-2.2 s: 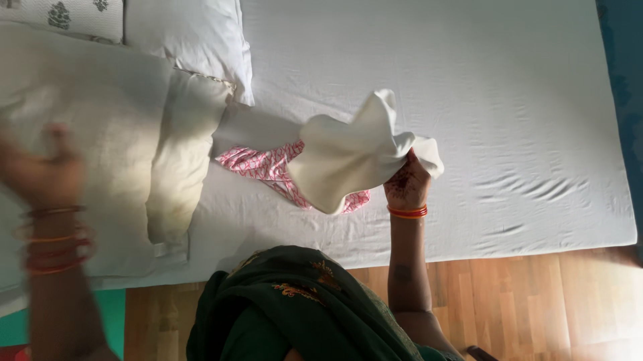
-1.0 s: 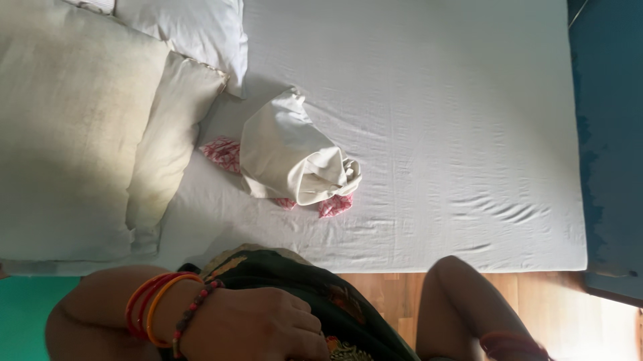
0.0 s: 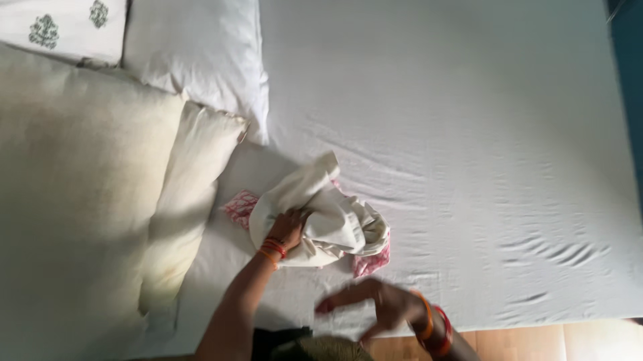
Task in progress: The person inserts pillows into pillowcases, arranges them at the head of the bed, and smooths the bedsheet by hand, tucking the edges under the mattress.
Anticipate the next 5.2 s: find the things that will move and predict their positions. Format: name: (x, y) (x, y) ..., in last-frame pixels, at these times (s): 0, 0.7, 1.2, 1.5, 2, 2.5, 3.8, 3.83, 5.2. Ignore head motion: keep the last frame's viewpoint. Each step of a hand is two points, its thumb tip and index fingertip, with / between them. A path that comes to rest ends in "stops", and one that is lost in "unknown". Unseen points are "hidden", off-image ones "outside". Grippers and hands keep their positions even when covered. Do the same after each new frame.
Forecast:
cream pillowcase: (314, 221) (223, 254) (223, 254) (223, 254) (223, 254) (172, 275) outside stops
pink patterned pillowcase: (370, 259) (315, 272) (315, 272) (315, 272) (315, 272) (224, 263) outside stops
white pillow: (199, 52) (199, 52) (208, 54) (213, 58) (325, 155) (338, 213) (342, 241) (343, 241) (385, 277)
white pillowcase: (199, 52) (199, 52) (208, 54) (213, 58) (325, 155) (338, 213) (349, 240) (349, 241) (396, 281)
left hand: (300, 231)/(306, 210) (203, 168)/(181, 130) (203, 169)/(179, 150) (201, 163)/(183, 132) (292, 245)/(281, 204) (223, 286)/(213, 247) (312, 269)/(317, 272) (315, 269)/(320, 272) outside
right hand: (354, 340)/(327, 306) (297, 133)/(296, 134) (258, 104)/(257, 114) (263, 140)/(264, 150) (405, 245)/(397, 241) (441, 290)/(416, 289) (319, 333)/(346, 290) (318, 337)/(344, 292) (488, 353)/(502, 348)

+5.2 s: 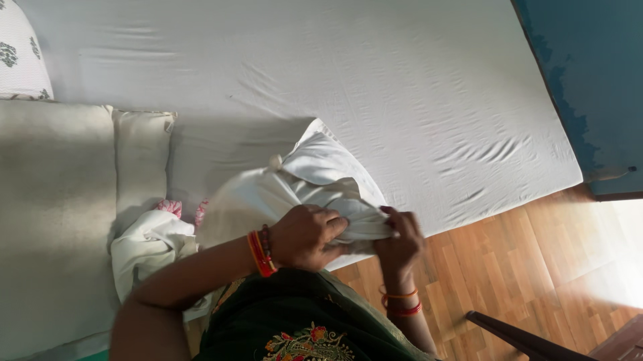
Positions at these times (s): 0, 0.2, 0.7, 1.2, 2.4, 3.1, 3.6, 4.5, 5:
white pillow: (301, 191) (321, 197) (339, 203) (355, 191) (312, 168) (293, 206) (273, 213) (305, 189) (270, 238)
white pillowcase: (311, 191) (337, 202) (354, 208) (366, 191) (312, 168) (303, 203) (283, 211) (315, 187) (336, 221)
left hand: (339, 249)/(344, 223) (309, 243)/(330, 191) (302, 237)/(313, 189) (322, 195)/(315, 177) (359, 186)/(361, 153) (231, 187)/(199, 183) (193, 202)/(190, 219) (284, 220)/(258, 176) (228, 246)/(215, 242)
right hand: (379, 213)/(384, 203) (426, 194)/(427, 194) (455, 172)/(458, 163) (455, 175)/(463, 165) (317, 206)/(317, 186) (285, 249)/(298, 209) (320, 222)/(316, 216) (402, 179)/(390, 179) (424, 185)/(416, 188)

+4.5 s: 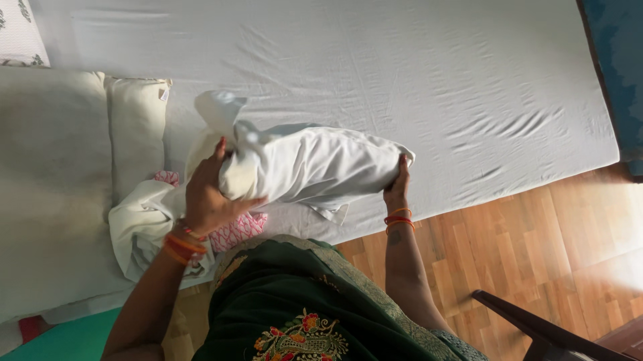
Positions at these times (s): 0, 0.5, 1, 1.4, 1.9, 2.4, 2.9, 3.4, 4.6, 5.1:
white pillow: (296, 165) (258, 216) (247, 182) (251, 176) (254, 174) (244, 174) (215, 211) (232, 192) (244, 172) (242, 180)
white pillowcase: (306, 163) (334, 198) (316, 167) (287, 166) (287, 166) (302, 164) (349, 182) (320, 163) (328, 188) (315, 197)
left hand: (262, 199)/(234, 152) (188, 228)/(174, 223) (108, 152)/(106, 156) (194, 210)/(170, 222) (214, 215)/(191, 234) (226, 200)/(219, 197) (133, 225)/(133, 225) (214, 214)/(209, 209) (164, 199)/(152, 183) (235, 182)/(246, 152)
right hand: (407, 156)/(395, 155) (431, 162)/(423, 166) (453, 131)/(440, 138) (348, 187)/(345, 209) (340, 188)/(337, 209) (372, 176)/(352, 184) (396, 170)/(384, 183) (361, 182)/(348, 192) (347, 162)/(343, 162) (327, 201)/(329, 209)

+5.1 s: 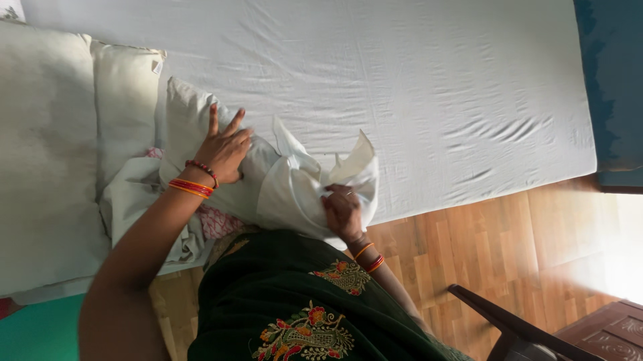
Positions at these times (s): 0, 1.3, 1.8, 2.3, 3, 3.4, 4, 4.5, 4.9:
cream pillowcase: (141, 206) (141, 206) (141, 206) (141, 206) (143, 202) (157, 205) hidden hidden hidden
pink patterned pillowcase: (217, 221) (217, 221) (217, 221) (217, 221) (217, 221) (160, 154) (121, 156) (101, 157) (101, 157)
white pillow: (236, 165) hidden (162, 93) stops
white pillowcase: (316, 191) (308, 167) (202, 175) (140, 153) (55, 122) (55, 122) hidden hidden hidden
right hand: (329, 195)/(330, 203) (328, 164)/(322, 165) (255, 181)/(241, 181) (283, 204)/(280, 204) (281, 230)/(285, 216) (295, 228)/(300, 219) (320, 194)/(333, 187) (348, 163)/(373, 171) (345, 167)/(369, 171)

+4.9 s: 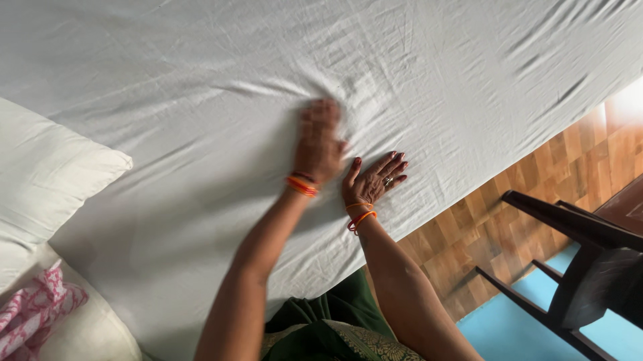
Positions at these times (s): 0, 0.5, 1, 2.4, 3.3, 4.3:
left hand: (348, 141)/(333, 104) (115, 60)/(83, 63) (382, 112)/(383, 79) (302, 281)/(275, 269) (370, 159)/(346, 127) (387, 153)/(368, 121)
right hand: (358, 160)/(395, 155) (357, 161)/(396, 155) (358, 159)/(395, 155) (317, 275)/(311, 254) unknown

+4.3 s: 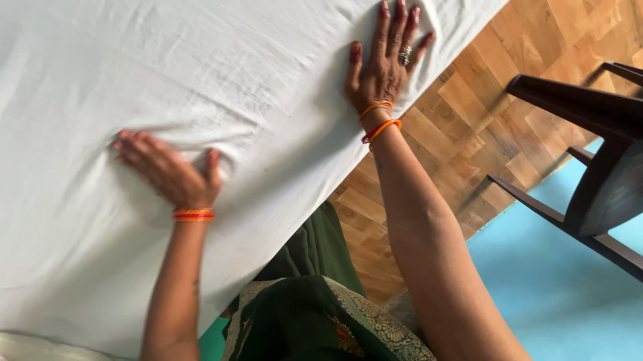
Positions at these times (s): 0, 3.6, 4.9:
left hand: (215, 146)/(146, 127) outside outside
right hand: (360, 43)/(389, 3) (406, 71)/(403, 75) (452, 28)/(448, 30)

